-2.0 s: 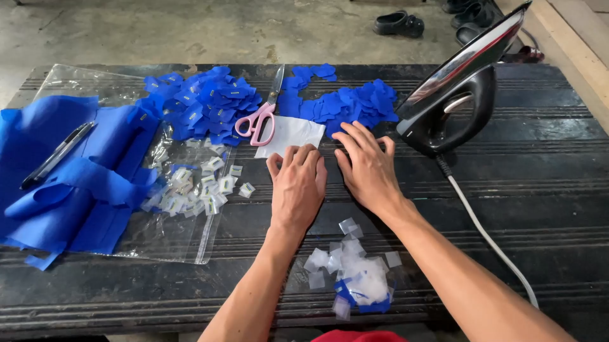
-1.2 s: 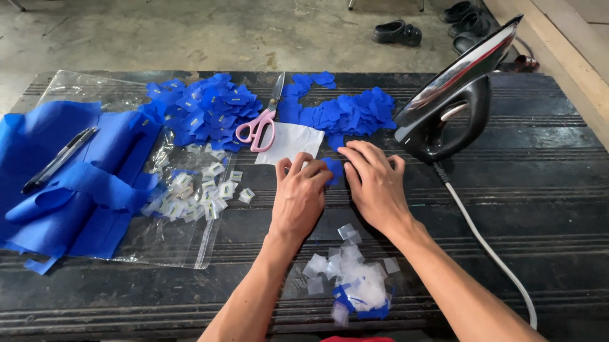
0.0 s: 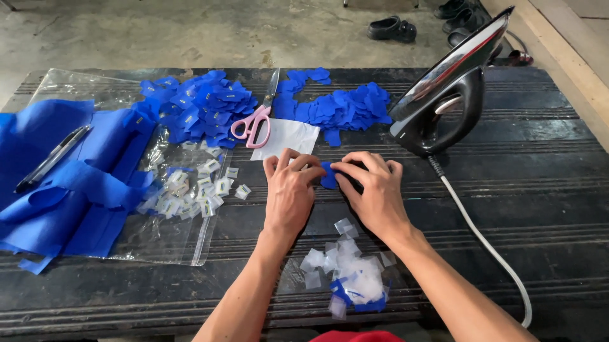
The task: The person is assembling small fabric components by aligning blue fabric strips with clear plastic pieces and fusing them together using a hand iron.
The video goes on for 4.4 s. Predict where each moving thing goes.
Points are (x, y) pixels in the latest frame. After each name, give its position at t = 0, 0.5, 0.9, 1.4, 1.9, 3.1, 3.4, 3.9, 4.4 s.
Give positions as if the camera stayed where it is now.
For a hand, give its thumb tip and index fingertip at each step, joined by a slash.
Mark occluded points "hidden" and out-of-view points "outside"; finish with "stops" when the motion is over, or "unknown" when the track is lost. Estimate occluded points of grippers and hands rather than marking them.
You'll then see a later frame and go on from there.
left hand: (305, 179)/(323, 178) (303, 174)/(321, 170) (245, 173)/(234, 168) (240, 170)/(236, 172) (242, 173)/(238, 163) (248, 170)/(240, 173) (239, 157)/(235, 166) (334, 159)/(330, 165) (338, 166)/(340, 159)
right hand: (337, 175)/(336, 169) (334, 175)/(333, 163) (338, 172)/(336, 160) (340, 172)/(337, 160) (339, 172)/(338, 161) (340, 172)/(338, 160) (340, 171)/(339, 160) (347, 166)/(341, 156) (335, 176)/(341, 158)

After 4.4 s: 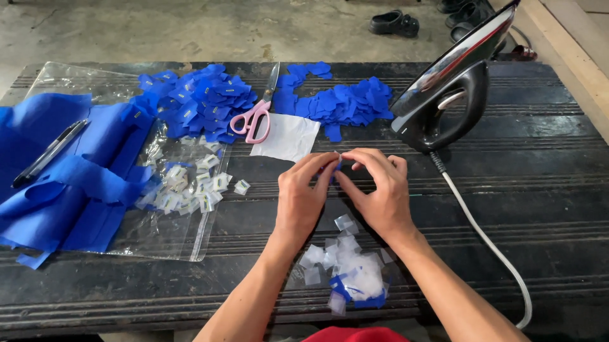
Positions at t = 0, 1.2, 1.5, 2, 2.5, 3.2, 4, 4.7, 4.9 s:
small clear plastic label film: (338, 156) (329, 166) stops
left hand: (338, 162)/(340, 155) (324, 179)/(321, 161) (324, 179)/(321, 160) (323, 179)/(321, 160) (321, 180)/(321, 160) (321, 181)/(323, 160) (301, 167)/(307, 147) (293, 159)/(294, 154) (303, 160)/(306, 156)
right hand: (335, 172)/(342, 154) (334, 170)/(331, 163) (332, 172)/(327, 164) (331, 172)/(328, 155) (328, 171)/(327, 156) (329, 172)/(328, 154) (332, 176)/(334, 154) (345, 155)/(345, 147) (349, 153)/(337, 138)

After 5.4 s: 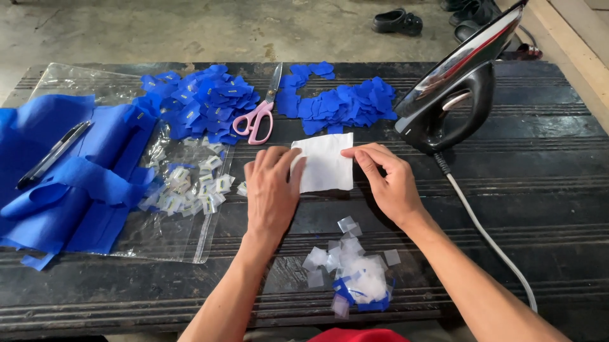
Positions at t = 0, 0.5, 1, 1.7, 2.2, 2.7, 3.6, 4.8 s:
black and chrome clothes iron: (454, 92) (454, 92) (454, 92) (454, 92) (453, 92) (388, 124) (404, 177) (405, 178)
left hand: (302, 161)/(300, 152) (304, 168)/(299, 161) (302, 166)/(298, 157) (328, 186)/(310, 157) stops
right hand: (358, 151)/(342, 154) (356, 154)/(355, 151) (343, 178)/(349, 163) (393, 150)/(401, 137) (469, 116)/(482, 115) (397, 102)/(410, 97) (389, 164)/(407, 151) (391, 168)/(403, 150)

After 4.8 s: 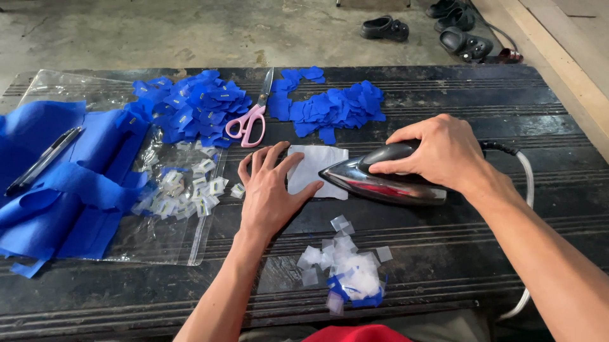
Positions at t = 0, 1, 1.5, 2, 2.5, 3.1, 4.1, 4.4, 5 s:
black and chrome clothes iron: (394, 176) (392, 174) (396, 170) (418, 100) (435, 97) stops
white square pressing sheet: (317, 171) (317, 171) (317, 171) (317, 171) (317, 171) (317, 171) (319, 167) (314, 165) (297, 163)
left hand: (318, 185)/(301, 158) (318, 185)/(302, 158) (318, 186)/(302, 159) (320, 184)/(302, 160) (319, 185)/(302, 158) (323, 185)/(306, 160) (311, 176)/(312, 175) (305, 167)/(306, 168) (298, 156)/(288, 156)
right hand: (380, 167)/(392, 149) (378, 163)/(392, 147) (382, 158)/(395, 145) (433, 84)/(444, 93) (459, 90)/(456, 109) (454, 100)/(484, 111) (351, 172)/(350, 169) (340, 178)/(333, 171) (338, 179)/(335, 180)

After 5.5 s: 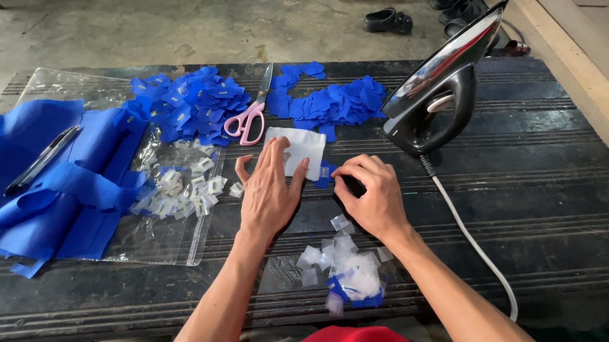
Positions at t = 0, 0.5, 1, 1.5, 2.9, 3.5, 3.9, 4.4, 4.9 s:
white square pressing sheet: (296, 153) (290, 150) (287, 144) (285, 142) stops
small clear plastic label film: (324, 172) (324, 172) (324, 172) (324, 172) (323, 171) (331, 178) (336, 214) stops
left hand: (308, 161)/(289, 149) (304, 158)/(285, 145) (303, 159)/(285, 156) (299, 157)/(287, 144) (319, 183)/(317, 163) (318, 185)/(316, 165) (316, 185)/(317, 168) (315, 182)/(316, 170) (317, 181)/(312, 148)
right hand: (338, 178)/(334, 178) (338, 178)/(334, 178) (336, 178)/(334, 178) (337, 178)/(334, 178) (324, 177)/(327, 165) (328, 176)/(335, 173) (341, 215)/(343, 198) (327, 180)/(326, 171) (320, 180)/(322, 171)

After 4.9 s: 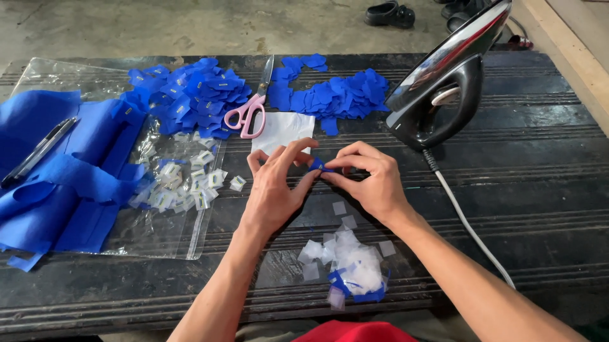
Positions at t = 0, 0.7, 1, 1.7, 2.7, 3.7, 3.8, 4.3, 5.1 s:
small blue fabric piece: (322, 167) (324, 167) (322, 169) (321, 168) (319, 168) (319, 168) (319, 168) (320, 166) (261, 116)
left hand: (319, 175)/(314, 141) (317, 173)/(310, 127) (316, 172)/(310, 127) (318, 174)/(307, 129) (310, 167)/(302, 144) (311, 167)/(307, 142) (310, 164)/(307, 140) (313, 165)/(309, 144) (248, 116)/(249, 117)
right hand: (322, 174)/(324, 165) (326, 173)/(328, 143) (326, 171)/(326, 160) (328, 169)/(329, 164) (326, 161)/(329, 165) (324, 162)/(327, 163) (324, 161)/(327, 162) (325, 160)/(328, 161) (329, 155)/(330, 167)

